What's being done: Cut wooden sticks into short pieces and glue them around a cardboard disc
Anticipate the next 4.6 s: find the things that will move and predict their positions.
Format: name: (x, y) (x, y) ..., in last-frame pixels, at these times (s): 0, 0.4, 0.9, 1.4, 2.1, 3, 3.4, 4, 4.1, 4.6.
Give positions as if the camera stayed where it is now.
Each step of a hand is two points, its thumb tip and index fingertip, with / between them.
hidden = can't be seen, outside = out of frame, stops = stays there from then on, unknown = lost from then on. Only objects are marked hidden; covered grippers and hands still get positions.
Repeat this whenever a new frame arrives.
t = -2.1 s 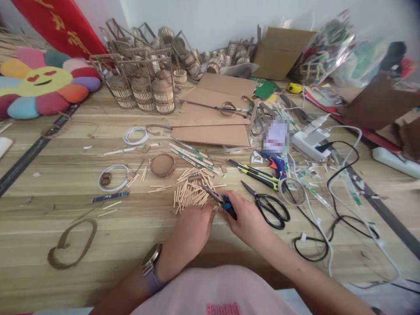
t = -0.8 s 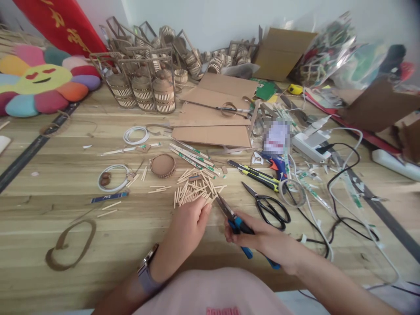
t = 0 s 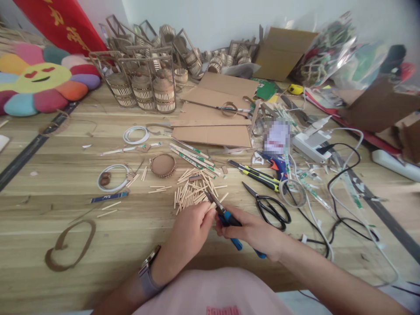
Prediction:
blue-handled pliers: (226, 216) (226, 217) (224, 214) (236, 207) (222, 199) (221, 204) (223, 199) (229, 192) (220, 196) (230, 192)
partly cut wooden stick: (219, 201) (219, 202) (220, 203) (212, 194) (214, 205) (215, 211) (211, 209) hidden hidden hidden
long wooden chopstick: hidden hidden hidden (232, 224) hidden hidden hidden (223, 211) (216, 200) (216, 177)
left hand: (211, 210)/(206, 222) (212, 211)/(207, 224) (211, 211)/(209, 223) (207, 201)/(202, 215) (208, 208)/(207, 216) (220, 201)/(216, 214) (218, 200)/(216, 214) (205, 193)/(204, 205) (198, 192)/(198, 203) (196, 191)/(201, 191)
right hand: (224, 232)/(220, 229) (225, 234)/(222, 230) (221, 228)/(222, 228) (228, 212)/(225, 208) (222, 202)/(221, 200) (221, 211)/(217, 207) (218, 206)/(216, 192) (224, 201)/(223, 189) (223, 205)/(220, 192) (225, 199)/(221, 194)

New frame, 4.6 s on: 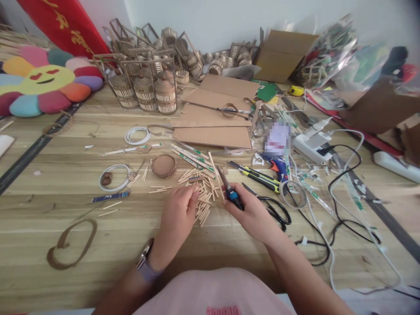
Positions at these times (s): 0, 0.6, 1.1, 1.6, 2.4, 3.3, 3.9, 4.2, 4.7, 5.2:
blue-handled pliers: (230, 192) (222, 181) (220, 181) (222, 182) (215, 199) (221, 198) (216, 222) (236, 216) (231, 221) (231, 222)
long wooden chopstick: (217, 178) (214, 178) (214, 176) (213, 175) (180, 165) (181, 168) (196, 167) (210, 170) (227, 190) (229, 192)
left hand: (197, 191)/(201, 191) (211, 197)/(214, 205) (213, 198)/(215, 209) (211, 197)/(212, 209) (199, 189)/(203, 192) (201, 189)/(202, 196) (210, 197)/(212, 205) (214, 201)/(216, 210) (228, 217)/(231, 232) (227, 219)/(230, 237)
right hand: (226, 200)/(221, 194) (211, 186)/(213, 182) (206, 187)/(213, 186) (210, 185)/(214, 184) (203, 205)/(206, 193) (205, 207)/(215, 193) (210, 237)/(206, 224) (237, 238)/(228, 225) (239, 245)/(223, 236) (240, 246)/(226, 233)

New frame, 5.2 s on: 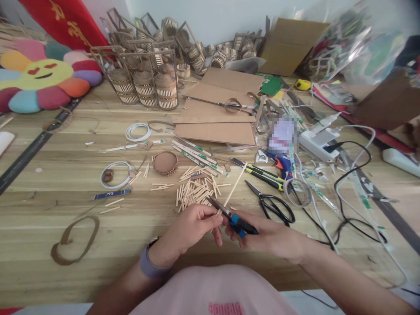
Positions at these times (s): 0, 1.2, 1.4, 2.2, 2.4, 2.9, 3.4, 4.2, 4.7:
blue-handled pliers: (234, 220) (232, 220) (232, 220) (257, 204) (237, 200) (220, 194) (227, 198) (224, 199) (221, 202)
long wooden chopstick: (232, 190) (232, 192) (232, 192) (225, 173) (239, 182) (240, 189) (234, 192) (215, 182) (215, 180)
left hand: (230, 218)/(233, 236) (226, 210)/(225, 228) (225, 211)/(224, 230) (212, 199)/(213, 213) (215, 208)/(214, 221) (206, 210)/(210, 218) (219, 200)/(217, 216) (218, 197)/(216, 210) (220, 199)/(218, 209)
right hand: (243, 245)/(229, 232) (237, 244)/(227, 232) (236, 243)/(230, 233) (241, 212)/(241, 208) (230, 203)/(227, 197) (219, 196)/(220, 195) (223, 204)/(222, 203) (210, 210)/(217, 192) (208, 216)/(213, 194)

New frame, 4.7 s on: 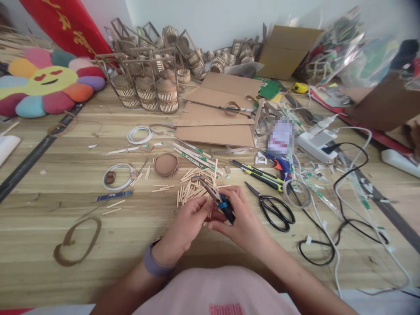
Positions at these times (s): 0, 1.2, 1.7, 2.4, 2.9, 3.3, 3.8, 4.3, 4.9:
blue-handled pliers: (221, 203) (233, 217) (234, 218) (233, 218) (232, 217) (230, 215) (228, 200) (221, 197) (226, 199)
long wooden chopstick: (215, 181) (227, 196) (228, 198) (228, 196) (227, 199) (227, 196) (230, 196) (228, 197) (218, 199)
left hand: (220, 199)/(217, 210) (228, 210)/(227, 223) (229, 211)/(228, 226) (226, 209)/(223, 222) (222, 208)/(223, 224) (220, 206)/(219, 222) (216, 209)/(215, 221) (208, 209)/(207, 216) (218, 200)/(215, 215)
right hand: (208, 217)/(213, 195) (229, 233)/(220, 230) (230, 235)/(225, 228) (228, 232)/(222, 228) (228, 233)/(226, 230) (224, 229)/(223, 225) (228, 204)/(223, 197) (220, 202)/(218, 197) (225, 204)/(217, 197)

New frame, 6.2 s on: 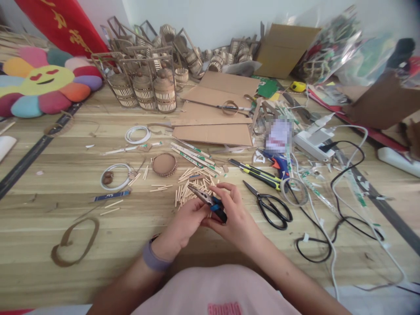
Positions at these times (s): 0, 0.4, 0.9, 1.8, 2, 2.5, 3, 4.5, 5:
blue-handled pliers: (214, 205) (229, 206) (238, 218) (232, 217) (232, 218) (231, 217) (231, 218) (222, 199) (223, 207)
long wooden chopstick: (209, 209) (210, 200) (223, 199) (224, 203) (225, 203) (224, 203) (225, 204) (216, 203) (213, 213)
left hand: (222, 204)/(218, 212) (218, 199)/(216, 210) (223, 209)/(219, 222) (224, 210)/(218, 226) (222, 210)/(217, 226) (220, 208)/(221, 222) (221, 207)/(222, 221) (208, 209)/(209, 216) (219, 202)/(216, 215)
right hand: (207, 218)/(208, 189) (216, 219)/(218, 196) (233, 229)/(231, 230) (223, 230)/(222, 231) (224, 227)/(226, 230) (224, 230)/(220, 226) (228, 234)/(223, 227) (224, 205)/(217, 201) (225, 213)/(218, 215)

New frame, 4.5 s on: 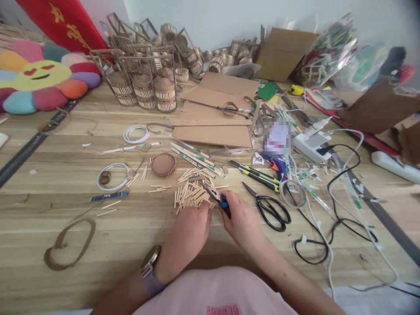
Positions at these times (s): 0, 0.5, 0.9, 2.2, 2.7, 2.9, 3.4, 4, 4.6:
blue-handled pliers: (221, 200) (224, 208) (226, 199) (219, 187) (223, 188) (217, 193) (218, 168) (218, 163) (220, 198)
long wooden chopstick: (215, 205) (213, 215) (213, 216) hidden hidden hidden hidden hidden hidden
chopsticks in green and white wrapper: hidden hidden hidden hidden hidden hidden (194, 161) (194, 158) (185, 187)
left hand: (207, 211)/(209, 218) (219, 203)/(216, 216) (223, 207)/(217, 218) (206, 194)/(206, 203) (206, 196)/(209, 197) (204, 194)/(208, 194) (204, 198)/(209, 194) (202, 198)/(210, 198) (174, 174)/(175, 176)
right hand: (223, 206)/(217, 202) (225, 215)/(218, 216) (218, 207)/(218, 199) (219, 195)/(218, 190) (221, 196)/(221, 191) (217, 201)/(216, 195) (220, 174)/(217, 169) (218, 169)/(214, 163) (213, 202)/(212, 202)

